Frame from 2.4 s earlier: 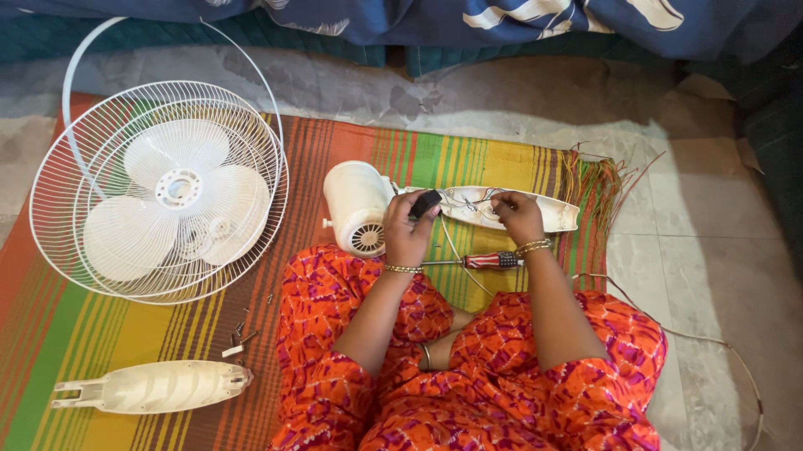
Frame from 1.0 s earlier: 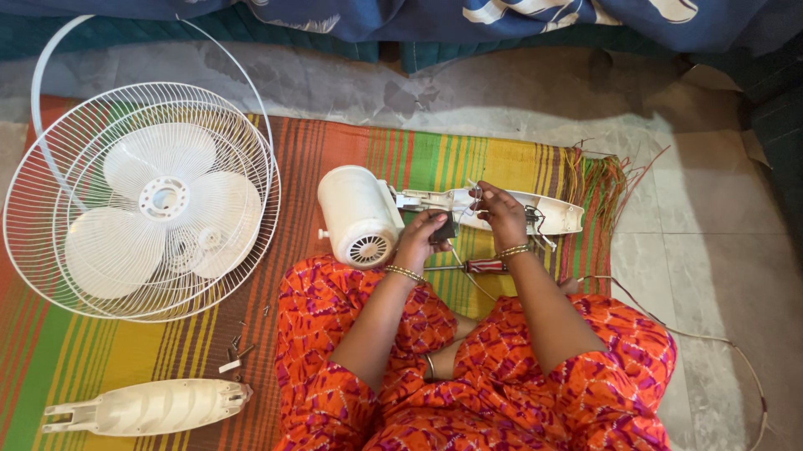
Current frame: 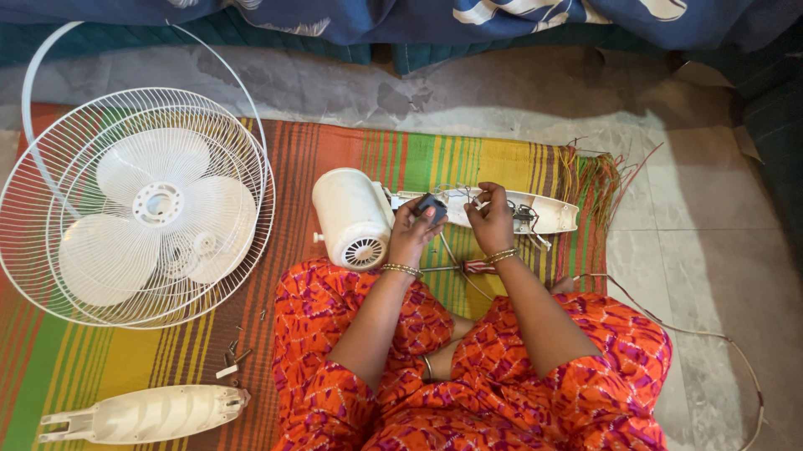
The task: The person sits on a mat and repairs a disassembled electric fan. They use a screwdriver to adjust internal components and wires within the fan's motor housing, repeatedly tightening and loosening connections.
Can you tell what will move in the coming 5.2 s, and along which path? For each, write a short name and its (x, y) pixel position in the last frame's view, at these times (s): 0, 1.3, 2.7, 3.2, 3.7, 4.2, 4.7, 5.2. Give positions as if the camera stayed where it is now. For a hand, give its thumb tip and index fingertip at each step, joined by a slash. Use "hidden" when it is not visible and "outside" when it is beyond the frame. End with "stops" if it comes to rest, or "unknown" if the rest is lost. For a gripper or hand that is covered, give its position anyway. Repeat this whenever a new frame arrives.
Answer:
black box capacitor: (430, 208) (468, 209) (482, 204) stops
left hand: (433, 207)/(427, 201) (434, 211)/(437, 201) (440, 200)/(443, 195) (442, 202)/(447, 185) (439, 209)/(440, 209) (435, 205)/(436, 203) (432, 206)/(434, 205) (432, 202)/(432, 198)
right hand: (466, 206)/(482, 186) (459, 226)/(469, 195) (471, 211)/(490, 190) (462, 209)/(479, 204) (466, 203)/(478, 207) (471, 201)/(481, 211) (474, 196)/(483, 215) (470, 200)/(488, 206)

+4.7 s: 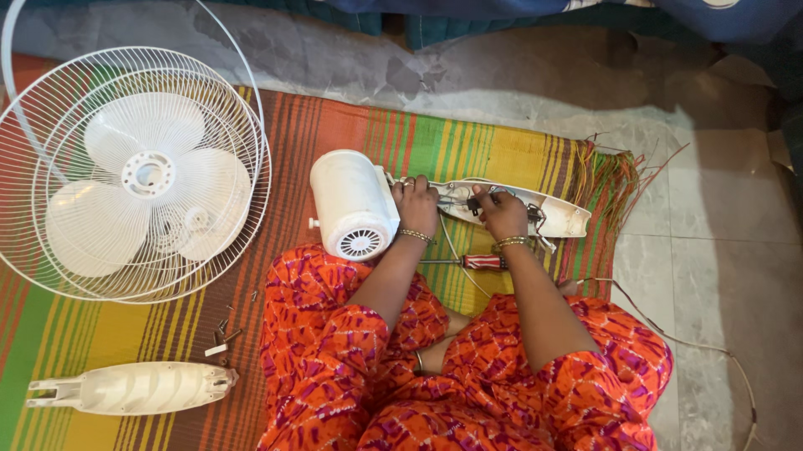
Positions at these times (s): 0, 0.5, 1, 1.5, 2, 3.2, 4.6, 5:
left hand: (430, 195)/(433, 194) (431, 190)/(431, 186) (431, 221)/(446, 194) (436, 234)/(441, 198) (437, 232)/(436, 200) (448, 224)/(458, 208) (454, 219)/(457, 194) (457, 206)/(463, 188)
right hand: (475, 188)/(483, 208) (470, 193)/(489, 199) (472, 195)/(492, 197) (473, 197)/(490, 203) (472, 197)/(490, 199) (478, 209)/(480, 185) (476, 209)/(480, 194) (475, 207)/(478, 193)

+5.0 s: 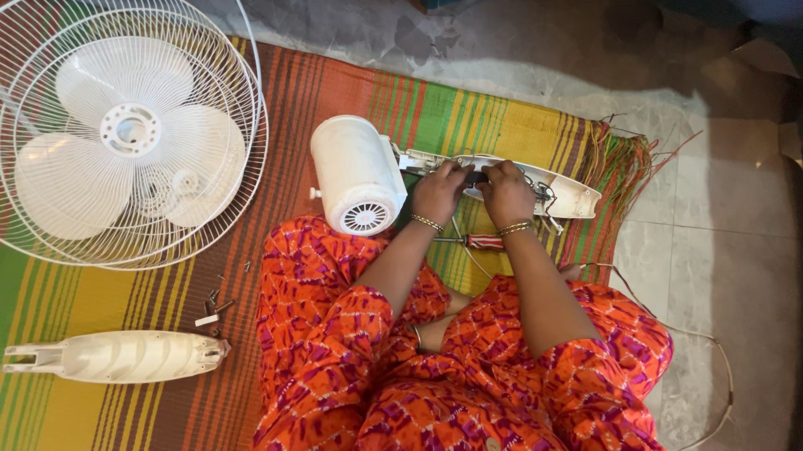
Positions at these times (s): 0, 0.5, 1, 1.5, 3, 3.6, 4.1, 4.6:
left hand: (461, 184)/(469, 166) (455, 178)/(470, 166) (457, 177)/(469, 167) (459, 182)/(469, 161) (384, 277)/(382, 259) (380, 262)/(381, 242) (384, 247)/(391, 226) (442, 246)/(448, 219)
right hand: (479, 186)/(484, 171) (479, 186)/(485, 173) (478, 187)/(486, 175) (478, 191)/(487, 170) (486, 229)/(488, 221) (467, 238)/(469, 234) (446, 217)/(449, 213) (468, 194)/(467, 191)

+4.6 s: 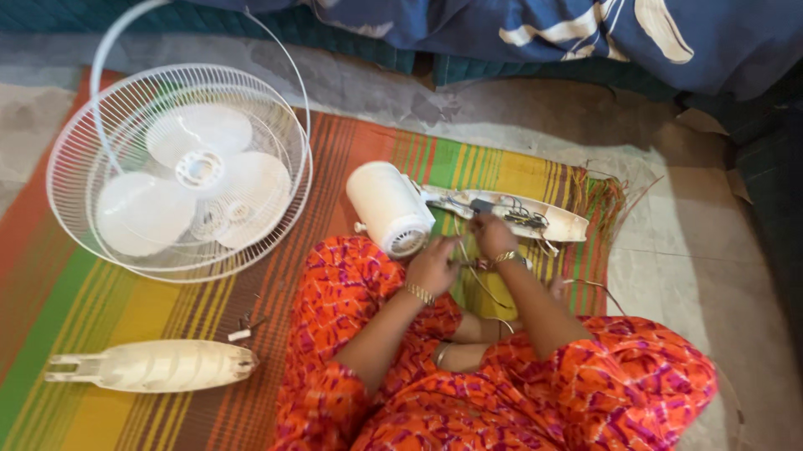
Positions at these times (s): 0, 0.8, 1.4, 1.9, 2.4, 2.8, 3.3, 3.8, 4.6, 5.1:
left hand: (457, 264)/(462, 239) (465, 217)/(476, 206) (464, 215)/(477, 203) (463, 215)/(476, 202) (461, 216)/(476, 201) (458, 217)/(475, 203) (458, 218)/(474, 205) (459, 215)/(473, 207) (456, 220)/(473, 207) (463, 222)/(476, 208)
right hand: (475, 227)/(474, 225) (474, 219)/(479, 217) (473, 218)/(477, 219) (474, 217)/(477, 219) (477, 218)/(479, 220) (475, 218)/(479, 219) (475, 218)/(477, 222) (473, 221)/(471, 223) (473, 221)/(472, 220) (499, 278)/(501, 259)

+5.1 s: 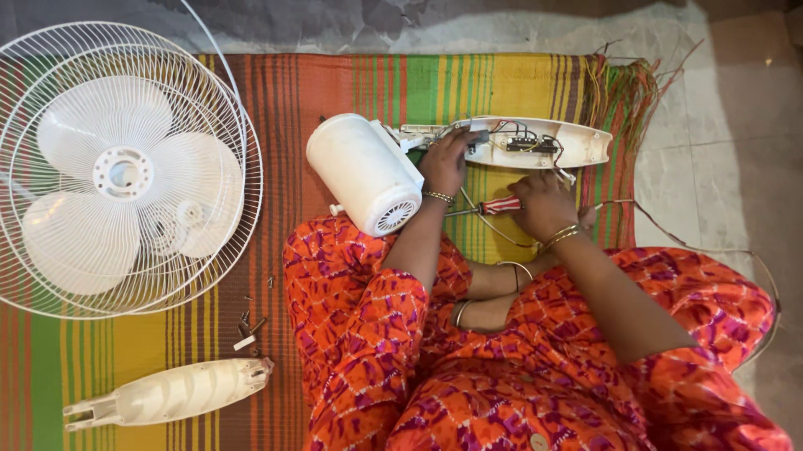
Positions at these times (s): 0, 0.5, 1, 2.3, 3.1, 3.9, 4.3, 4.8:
screwdriver with red, white and black handle: (497, 205) (502, 214) (503, 192) (496, 191) (498, 187) stops
left hand: (462, 153)/(475, 133) (460, 157)/(472, 134) (458, 158)/(473, 134) (458, 160)/(473, 135) (458, 157)/(473, 135) (464, 162)/(466, 152) stops
right hand: (512, 213)/(513, 189) (529, 227)/(530, 203) (514, 227)/(520, 206) (502, 224)/(509, 207) (508, 217)/(513, 203) stops

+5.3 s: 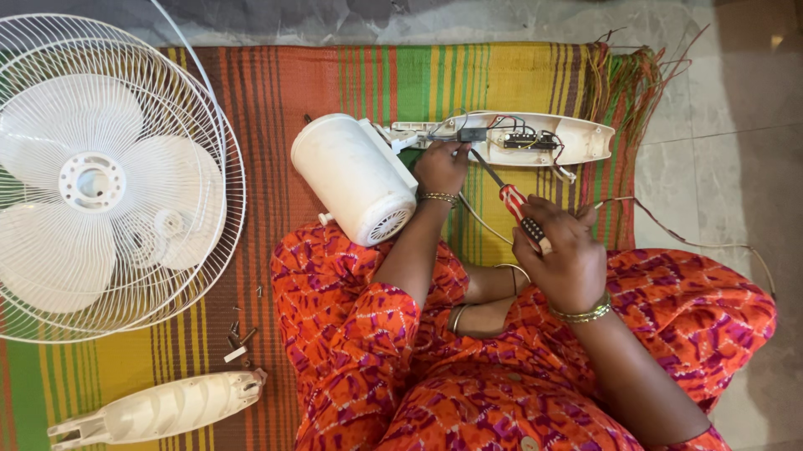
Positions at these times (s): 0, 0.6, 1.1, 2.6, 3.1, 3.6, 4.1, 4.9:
screwdriver with red, white and black handle: (511, 197) (511, 197) (510, 199) (493, 196) (510, 179) (528, 161) (547, 142) (541, 141)
white fan motor with open wired stand: (374, 172) (375, 171) (376, 171) (376, 168) (382, 164) (382, 179) (391, 186) (391, 186)
left hand: (468, 145)/(462, 146) (466, 144)/(461, 144) (466, 143)/(460, 144) (468, 140)/(460, 140) (467, 157)/(471, 135) (506, 153)/(506, 128) (526, 157)/(532, 130) (530, 155)/(526, 113)
right hand: (521, 228)/(528, 209) (520, 231)/(527, 213) (521, 229)/(528, 214) (487, 225)/(500, 209) (507, 154)/(535, 158) (506, 149)/(529, 127) (515, 152)/(567, 136) (558, 162)/(558, 128)

